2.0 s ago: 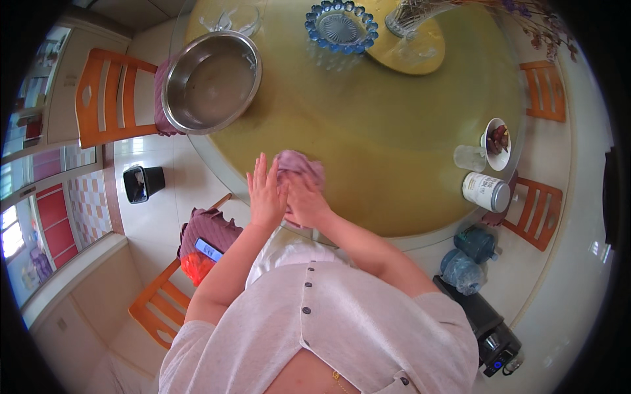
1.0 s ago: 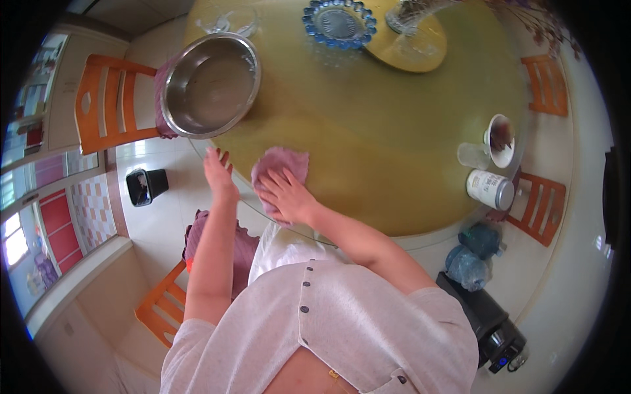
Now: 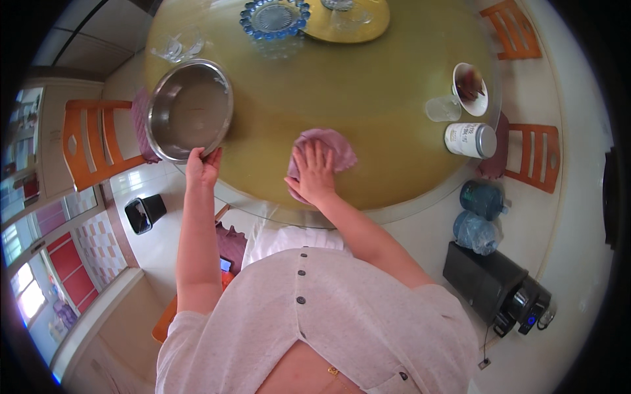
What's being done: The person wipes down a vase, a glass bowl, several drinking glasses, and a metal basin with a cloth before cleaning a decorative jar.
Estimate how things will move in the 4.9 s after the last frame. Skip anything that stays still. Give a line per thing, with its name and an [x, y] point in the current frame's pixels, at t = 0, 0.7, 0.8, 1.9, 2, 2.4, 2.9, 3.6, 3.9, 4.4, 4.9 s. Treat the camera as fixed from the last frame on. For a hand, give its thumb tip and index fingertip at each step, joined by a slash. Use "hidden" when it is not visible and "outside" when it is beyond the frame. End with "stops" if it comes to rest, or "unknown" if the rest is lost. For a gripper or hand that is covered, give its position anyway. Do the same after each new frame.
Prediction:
pink cloth: [323, 158] [317, 177] [323, 175] [384, 180] [366, 175] [402, 141] [366, 178] [344, 168] stops
metal basin with red outside: [189, 111] [222, 129] [223, 131] [253, 153] stops
small clear glass mug: [168, 49] [168, 49] [168, 49] [168, 49] [168, 49] [168, 49] [168, 49] [168, 49] [168, 49] [175, 54] [262, 36]
wide clear glass pitcher cup: [190, 43] [190, 43] [190, 43] [190, 43] [190, 43] [190, 43] [190, 43] [190, 43] [191, 42] [199, 46] [343, 51]
left hand: [202, 147]/[205, 143] [235, 168]/[237, 165] [236, 169]/[239, 166] [295, 203]/[296, 200] [309, 209]/[306, 202] [324, 198]/[321, 192] [338, 188]/[336, 175] [198, 72]/[198, 69] [176, 62]/[173, 65] [171, 56]/[180, 67] [246, 39]/[244, 52]
right hand: [288, 179]/[298, 149] [319, 215]/[303, 193] [324, 212]/[309, 190] [358, 184]/[377, 165] [340, 187]/[352, 162] [380, 152]/[390, 129] [339, 197]/[349, 170] [228, 61]/[220, 55] [202, 59]/[196, 55] [214, 66]/[212, 63] [344, 76]/[345, 71]

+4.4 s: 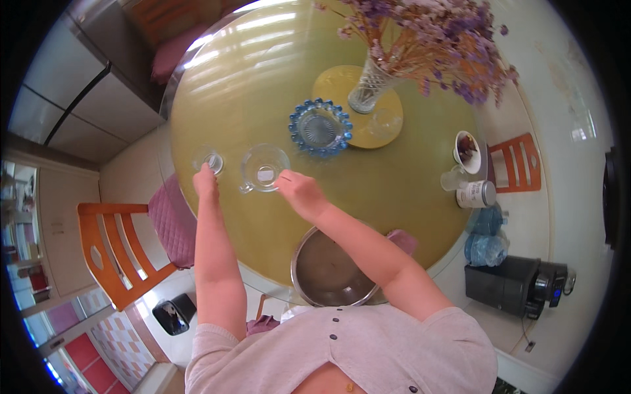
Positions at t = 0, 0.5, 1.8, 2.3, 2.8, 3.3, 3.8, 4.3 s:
small clear glass mug: [209, 162] [322, 154] [358, 139] stops
wide clear glass pitcher cup: [264, 167] [391, 163] [398, 146] [394, 139] [413, 136] stops
frosted glass mug: [454, 179] [454, 179] [454, 179] [454, 179] [454, 179] [454, 182] [429, 206] [380, 264]
left hand: [204, 163]/[214, 175] [305, 157]/[299, 168] [357, 143]/[334, 148] [350, 142]/[337, 144] [344, 143]/[333, 148] [392, 182]/[385, 175] [423, 224]/[418, 194] [377, 263]/[376, 251]
right hand: [282, 188]/[280, 185] [391, 182]/[393, 179] [412, 145]/[412, 137] [399, 123]/[396, 120] [422, 156]/[429, 146] [452, 191]/[453, 187] [427, 226]/[429, 221] [395, 222]/[386, 220]

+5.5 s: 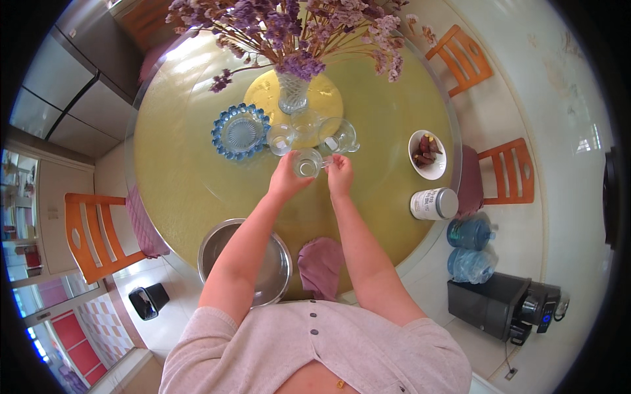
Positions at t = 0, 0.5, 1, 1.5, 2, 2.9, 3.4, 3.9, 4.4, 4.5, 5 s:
pink cloth: [320, 266] [320, 266] [319, 257] [370, 237] [314, 248] [380, 262] [333, 283] [342, 287] [348, 270] [346, 264] [341, 240]
left hand: [311, 179]/[295, 152] [306, 171]/[288, 148] [302, 206]/[295, 186] [322, 269]/[321, 254] [315, 291]/[306, 283] [299, 285]/[291, 279] [310, 286]/[307, 280] [310, 292]/[306, 286] [247, 289]/[246, 285] [252, 287]/[252, 282] [260, 291]/[260, 289]
right hand: [330, 156]/[331, 157] [331, 147]/[328, 155] [306, 273]/[311, 252] [360, 248]/[369, 223] [309, 267]/[298, 243] [382, 274]/[371, 267] [329, 303]/[319, 288] [345, 298]/[333, 292] [345, 286]/[338, 266] [341, 278]/[334, 256] [330, 247]/[328, 224]

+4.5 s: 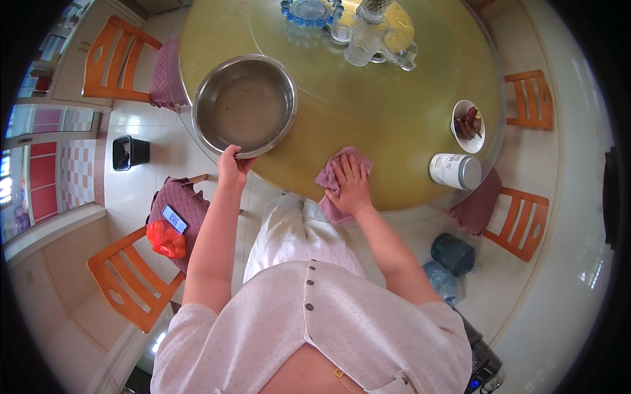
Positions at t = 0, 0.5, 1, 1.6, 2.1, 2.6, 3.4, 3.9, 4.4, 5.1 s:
pink cloth: [343, 177] [352, 148] [392, 182] [386, 193] [383, 205] [383, 205] [382, 178] [291, 171] [222, 147] [211, 124]
metal basin with red outside: [245, 106] [260, 111] [303, 121] [371, 134] [408, 150] [434, 153] [446, 151] stops
left hand: [236, 145]/[239, 143] [242, 153]/[243, 151] [274, 160]/[274, 155] [322, 155]/[325, 153] [363, 166]/[363, 163] [398, 168]/[394, 158] [383, 199]/[375, 174] [303, 200]/[283, 171] [237, 165]/[215, 151] [210, 135]/[219, 133]
right hand: [328, 191]/[335, 163] [336, 152]/[347, 128] [380, 183]/[396, 165] [401, 176]/[413, 170] [449, 165]/[439, 167] [469, 164]/[460, 162] [365, 196]/[372, 169] [288, 199]/[285, 168] [232, 165]/[223, 142] [214, 149]/[209, 123]

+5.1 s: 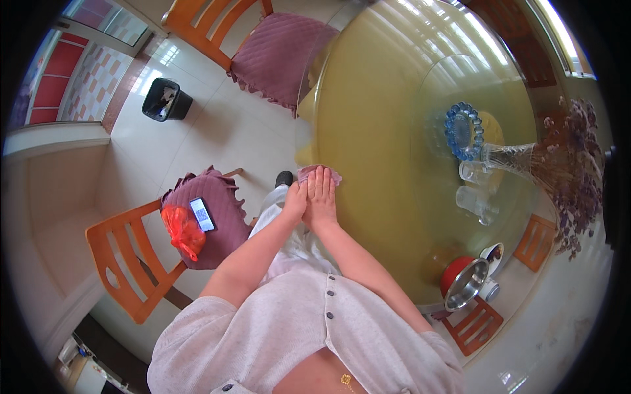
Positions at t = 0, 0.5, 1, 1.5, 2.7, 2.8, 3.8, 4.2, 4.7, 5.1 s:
pink cloth: [318, 177] [322, 107] [321, 107] [316, 189] [331, 223] [330, 222] [374, 287] [352, 264] [323, 203] [324, 214]
left hand: [306, 180]/[313, 180] [304, 109]/[307, 113] [304, 116]/[308, 120] [302, 190]/[306, 192] [323, 218]/[323, 213] [321, 217]/[322, 212] [369, 283]/[370, 283] [347, 260]/[348, 253] [314, 199]/[317, 194] [314, 210]/[319, 206]
right hand: [305, 199]/[316, 173] [301, 126]/[319, 103] [300, 133]/[314, 110] [305, 208]/[312, 187] [320, 233]/[329, 216] [319, 232]/[328, 215] [368, 295]/[373, 282] [346, 271]/[352, 259] [312, 221]/[319, 198] [316, 232]/[321, 209]

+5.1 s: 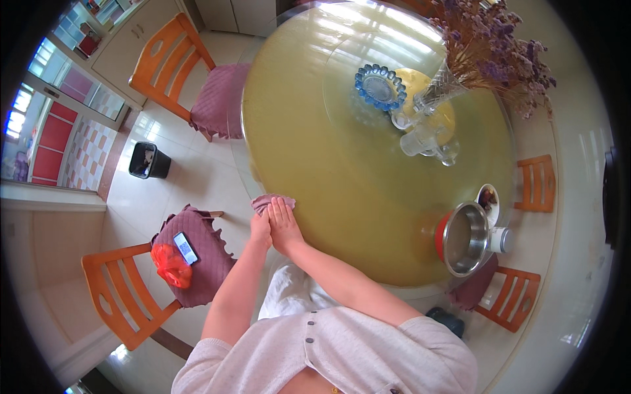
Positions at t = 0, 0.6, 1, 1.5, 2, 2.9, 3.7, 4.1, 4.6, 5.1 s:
pink cloth: [273, 204] [325, 261] [358, 276] [380, 292] [343, 253] [314, 246] [272, 201] [259, 172] [248, 146] [253, 163]
left hand: [267, 207]/[272, 203] [324, 261]/[326, 257] [355, 276]/[358, 277] [386, 294]/[382, 295] [338, 275]/[337, 256] [315, 266]/[310, 249] [264, 192]/[259, 192] [253, 162]/[250, 167] [242, 137]/[237, 143] [265, 169]/[246, 153]
right hand: [274, 228]/[272, 203] [329, 276]/[327, 260] [362, 289]/[359, 275] [391, 297]/[386, 288] [340, 281]/[340, 259] [318, 274]/[312, 253] [292, 218]/[288, 197] [298, 219]/[290, 199] [299, 222]/[292, 203] [270, 173]/[268, 149]

